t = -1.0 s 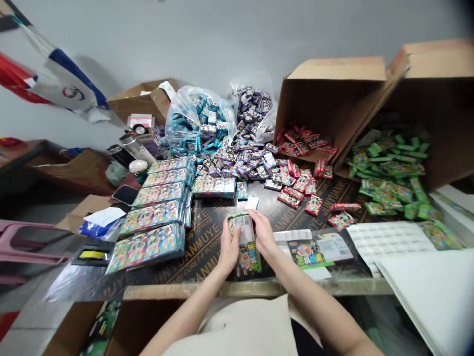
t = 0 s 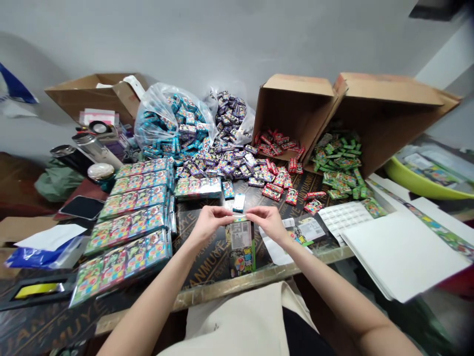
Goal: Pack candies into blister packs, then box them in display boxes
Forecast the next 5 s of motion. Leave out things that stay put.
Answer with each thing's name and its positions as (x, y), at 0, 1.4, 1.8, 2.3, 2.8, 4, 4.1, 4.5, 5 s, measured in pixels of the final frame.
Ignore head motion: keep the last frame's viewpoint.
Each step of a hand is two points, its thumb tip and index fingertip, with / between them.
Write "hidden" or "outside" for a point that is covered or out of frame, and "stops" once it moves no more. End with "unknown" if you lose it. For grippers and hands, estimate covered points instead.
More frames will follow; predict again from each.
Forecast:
clear printed candy pack: (241, 245) (243, 245) (242, 245) (242, 246) (241, 247) (220, 235) (228, 235) (235, 246) (236, 249)
left hand: (236, 219)/(235, 217) (237, 220)/(241, 223) (235, 220)/(240, 223) (234, 222)/(238, 223) (233, 225)/(234, 227) (242, 239)/(249, 229) (241, 223)/(246, 212) (232, 223)/(232, 220) (232, 225)/(233, 222)
right hand: (248, 216)/(246, 215) (269, 224)/(271, 223) (268, 222)/(269, 227) (265, 205)/(266, 208) (236, 221)/(241, 220) (275, 221)/(272, 222) (276, 220)/(274, 223) (260, 213)/(261, 198) (242, 218)/(243, 195)

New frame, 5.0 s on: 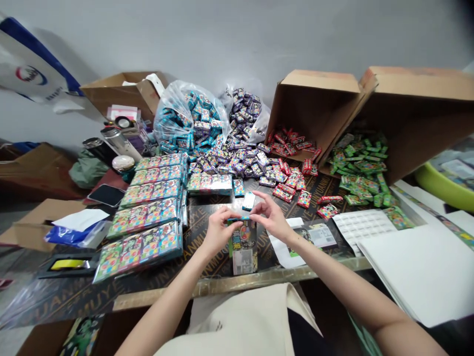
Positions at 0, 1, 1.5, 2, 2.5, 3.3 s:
clear printed candy pack: (244, 246) (243, 247) (230, 200) (206, 178) stops
left hand: (242, 222)/(242, 220) (241, 224)/(235, 226) (235, 210)/(235, 198) (229, 184)/(230, 175) (240, 193)/(236, 178) (242, 237)/(246, 225)
right hand: (252, 216)/(254, 193) (233, 220)/(243, 219) (282, 195)/(283, 188) (349, 215)/(352, 208) (343, 203)/(346, 196) (397, 215)/(414, 214)

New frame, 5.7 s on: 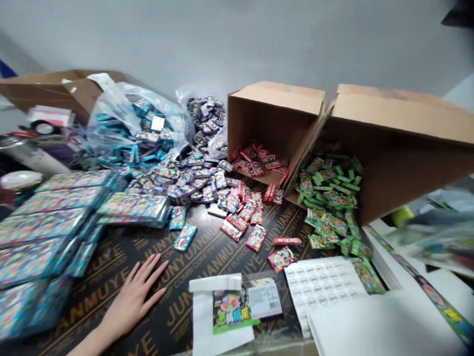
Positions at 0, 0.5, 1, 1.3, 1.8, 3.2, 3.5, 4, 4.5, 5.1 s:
stack of empty printed packs: hidden (230, 243) (225, 232) (223, 226) (219, 227) (190, 253) stops
clear printed candy pack: hidden hidden hidden hidden hidden outside outside outside (67, 347) (125, 320)
left hand: (161, 291)/(168, 265) (157, 292)/(161, 267) (156, 291)/(160, 266) (152, 290)/(158, 268) (137, 322)/(149, 301) outside outside outside/(86, 335) (58, 331)/(70, 342) outside/(124, 322)

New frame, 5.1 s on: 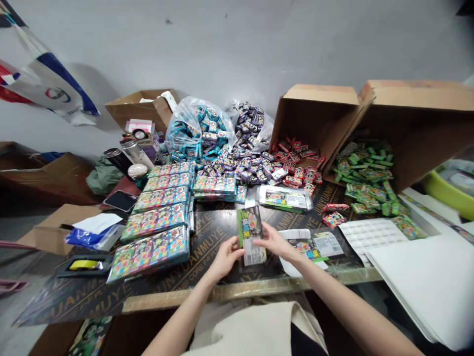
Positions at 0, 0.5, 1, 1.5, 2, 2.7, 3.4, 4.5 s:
clear printed candy pack: (252, 237) (257, 245) (253, 250) (255, 252) (258, 254) (256, 255) (244, 249) (233, 236)
blue candy box: (250, 204) (250, 204) (250, 204) (250, 204) (250, 204) (245, 210) (255, 218) (275, 216)
left hand: (248, 252)/(249, 240) (251, 229)/(252, 225) (244, 227)/(245, 219) (249, 233)/(248, 229) (251, 243)/(254, 240) (243, 236)/(244, 238) (244, 246)/(241, 233) (248, 251)/(248, 218)
right hand: (254, 240)/(253, 228) (268, 212)/(260, 217) (261, 221)/(258, 220) (263, 230)/(260, 227) (270, 239)/(263, 233) (249, 219)/(240, 197) (266, 228)/(255, 208) (276, 228)/(276, 203)

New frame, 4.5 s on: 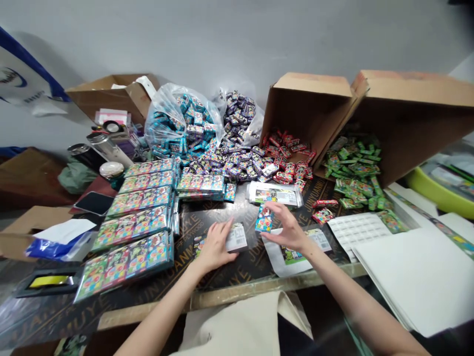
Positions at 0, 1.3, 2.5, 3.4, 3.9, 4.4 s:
clear printed candy pack: (221, 241) (224, 231) (216, 245) (228, 236) (216, 237) (227, 237)
blue candy box: (264, 219) (247, 224) hidden hidden hidden hidden
purple candy box: hidden (267, 169) (244, 231) (245, 228) hidden hidden
red candy box: (323, 216) (323, 216) (323, 216) (323, 216) (320, 208) (261, 231)
left hand: (236, 256)/(236, 221) (232, 242)/(231, 211) (250, 232)/(251, 233) (239, 243)/(232, 210) (231, 240)/(229, 215) (241, 247)/(238, 213)
right hand: (265, 232)/(265, 206) (259, 181)/(262, 168) (255, 241)/(251, 207) (258, 240)/(259, 210) (318, 212)/(333, 194) (262, 246)/(248, 212)

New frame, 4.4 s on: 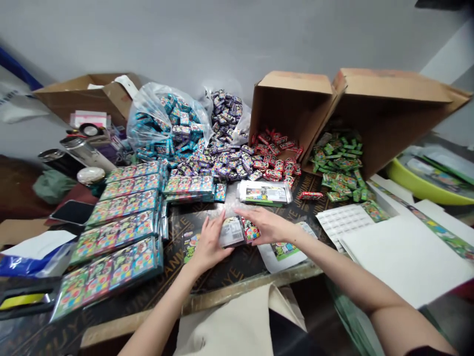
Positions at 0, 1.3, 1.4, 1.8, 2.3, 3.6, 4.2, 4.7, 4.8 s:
clear printed candy pack: (215, 238) (209, 236) (207, 236) (202, 239) (207, 243) (212, 240) (229, 255) stops
green candy box: hidden (338, 195) (336, 193) (294, 194) (239, 243) (231, 218) hidden hidden hidden
left hand: (231, 247)/(226, 213) (223, 234)/(215, 211) (221, 235)/(215, 212) (243, 223)/(235, 209) (231, 240)/(232, 217) (226, 242)/(213, 212) (214, 227)/(216, 226) (222, 229)/(221, 225) (223, 229)/(222, 227)
right hand: (251, 244)/(235, 212) (331, 194)/(346, 186) (331, 195)/(347, 186) (292, 204)/(306, 180) (252, 260)/(239, 222) (241, 231)/(245, 196) (236, 219)/(238, 207) (237, 223)/(235, 221) (236, 224)/(235, 221)

